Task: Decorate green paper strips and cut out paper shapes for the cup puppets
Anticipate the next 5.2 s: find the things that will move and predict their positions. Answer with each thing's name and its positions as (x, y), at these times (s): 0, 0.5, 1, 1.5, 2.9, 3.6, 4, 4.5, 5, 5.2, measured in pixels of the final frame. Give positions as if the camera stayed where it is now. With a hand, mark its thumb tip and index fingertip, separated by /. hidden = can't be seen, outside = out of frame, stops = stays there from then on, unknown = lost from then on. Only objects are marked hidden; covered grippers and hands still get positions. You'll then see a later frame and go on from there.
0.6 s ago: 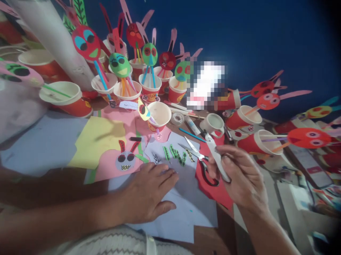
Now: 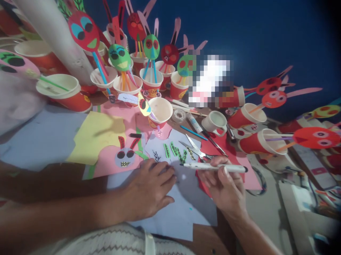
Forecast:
white marker pen with black tip: (214, 167) (216, 171) (203, 177) (200, 176) (204, 190) (212, 191) (209, 193) (207, 195) (209, 191) (206, 191)
left hand: (175, 199)/(176, 179) (173, 199)/(175, 179) (174, 202)/(173, 180) (172, 205)/(173, 184) stops
right hand: (221, 167)/(214, 167) (202, 167)/(198, 162) (189, 171)/(189, 171) (186, 170)/(186, 170) (190, 184)/(190, 189) (190, 180)/(193, 186) (187, 180)/(190, 187) stops

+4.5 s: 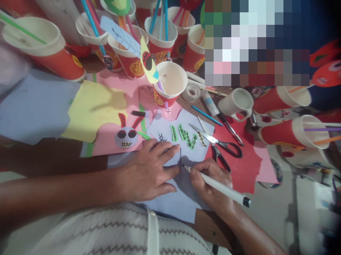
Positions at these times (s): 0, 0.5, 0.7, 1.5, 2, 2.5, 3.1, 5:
white marker pen with black tip: (216, 184) (219, 180) (216, 181) (221, 181) (217, 180) (215, 182) (216, 177) hidden

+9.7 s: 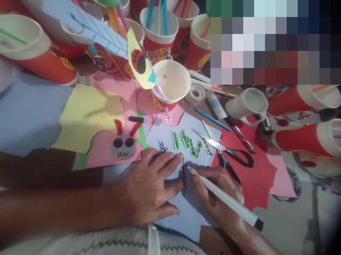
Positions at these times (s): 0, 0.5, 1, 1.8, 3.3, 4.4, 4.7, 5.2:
white marker pen with black tip: (224, 196) (225, 195) (219, 193) (223, 191) (216, 189) (220, 189) (228, 190) (222, 185)
right hand: (195, 174)/(199, 177) (196, 175)/(198, 175) (193, 175)/(195, 176) (195, 172)/(198, 173) (193, 173)/(195, 172) (194, 171)/(196, 171) (201, 173)/(204, 170) (199, 170)/(200, 170)

